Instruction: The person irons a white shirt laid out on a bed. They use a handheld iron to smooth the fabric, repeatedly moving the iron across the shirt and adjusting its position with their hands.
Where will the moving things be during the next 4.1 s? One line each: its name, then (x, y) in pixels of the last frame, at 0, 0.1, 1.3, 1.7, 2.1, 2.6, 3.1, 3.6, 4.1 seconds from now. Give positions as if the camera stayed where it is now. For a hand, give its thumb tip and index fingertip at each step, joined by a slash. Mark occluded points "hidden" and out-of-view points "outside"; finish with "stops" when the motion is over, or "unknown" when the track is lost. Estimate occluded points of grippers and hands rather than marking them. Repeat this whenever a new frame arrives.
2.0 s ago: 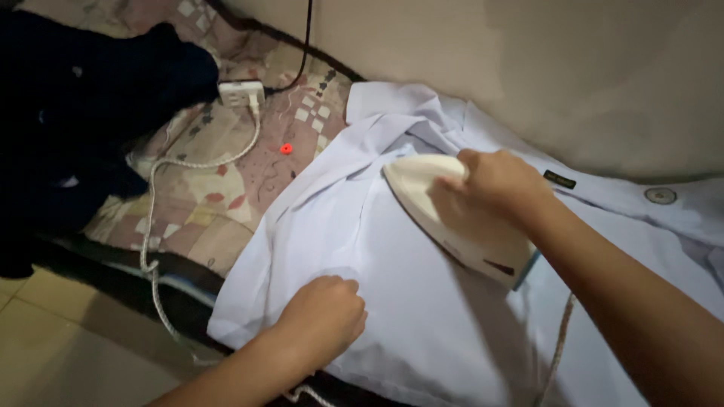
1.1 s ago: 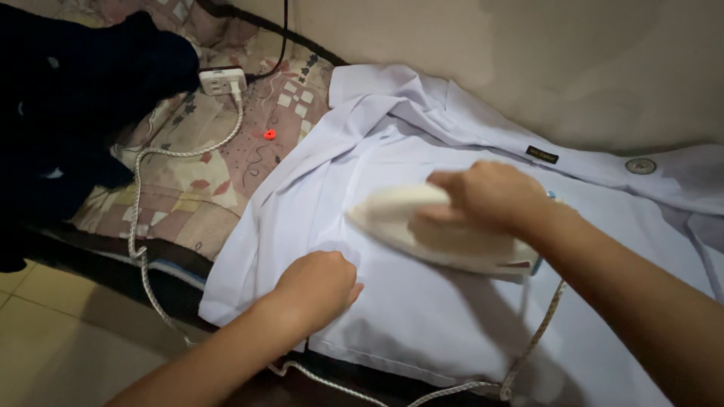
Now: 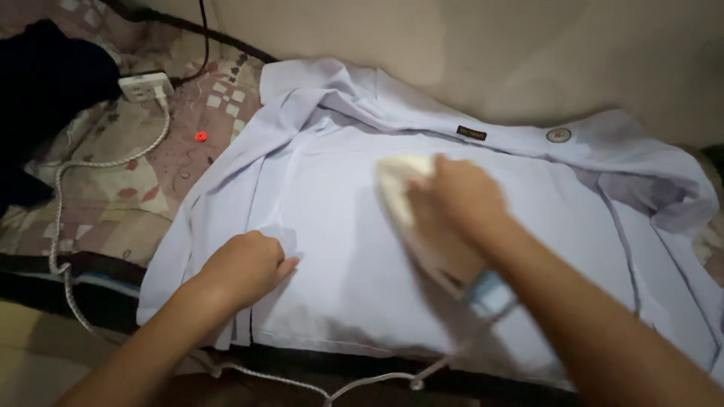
white and blue clothes iron: (441, 234) (493, 233) (473, 224) (631, 266) (645, 283) (654, 308) (634, 243) (620, 285) (447, 225)
left hand: (295, 264)/(269, 276) (296, 263)/(268, 277) (323, 182)/(313, 155) (323, 183)/(313, 154) (325, 182)/(315, 152) (327, 186)/(318, 155) (322, 189)/(313, 159) (315, 192)/(309, 162) (294, 196)/(300, 166)
right hand: (412, 189)/(441, 178) (473, 193)/(503, 187) (461, 187)/(482, 176) (622, 222)/(650, 231) (642, 230)/(654, 255) (653, 255)/(683, 277) (637, 199)/(659, 209) (601, 236)/(636, 245) (406, 178)/(433, 189)

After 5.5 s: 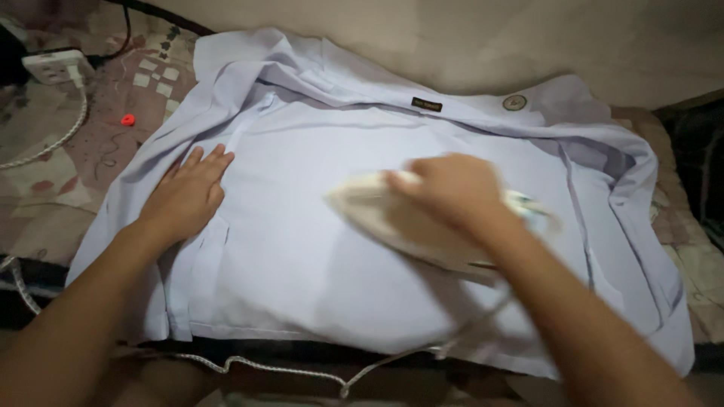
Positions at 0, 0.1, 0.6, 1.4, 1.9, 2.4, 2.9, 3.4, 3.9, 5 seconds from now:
white and blue clothes iron: (432, 223) (487, 225) (447, 210) (532, 187) (400, 185) (454, 171) (517, 188) (388, 190) (515, 221) (527, 239)
right hand: (387, 181)/(409, 185) (455, 178)/(470, 183) (419, 168)/(438, 175) (524, 141)/(531, 161) (368, 138)/(389, 150) (431, 123)/(441, 133) (500, 136)/(506, 153) (354, 141)/(372, 155) (493, 173)/(502, 177) (512, 193)/(521, 207)

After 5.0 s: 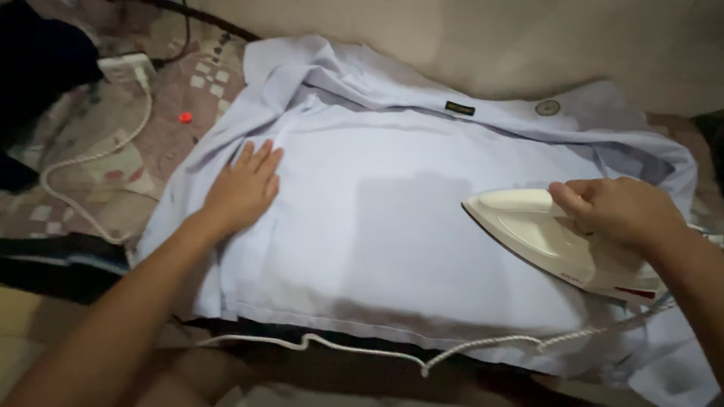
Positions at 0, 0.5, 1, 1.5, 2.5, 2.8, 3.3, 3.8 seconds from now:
white and blue clothes iron: (574, 241) (403, 220) (567, 262) (457, 251) (517, 243) (386, 242) (500, 234) (503, 231)
left hand: (277, 178)/(277, 147) (274, 261)/(267, 187) (263, 263)/(264, 192) (253, 260)/(256, 199) (264, 219)/(242, 219) (243, 226)/(250, 217) (251, 219)/(259, 199) (245, 244)/(260, 185)
right hand: (558, 194)/(567, 209) (363, 179)/(378, 186) (546, 217)/(552, 221) (419, 207)/(431, 215) (489, 194)/(499, 203) (342, 202)/(370, 218) (471, 188)/(488, 204) (468, 177)/(482, 196)

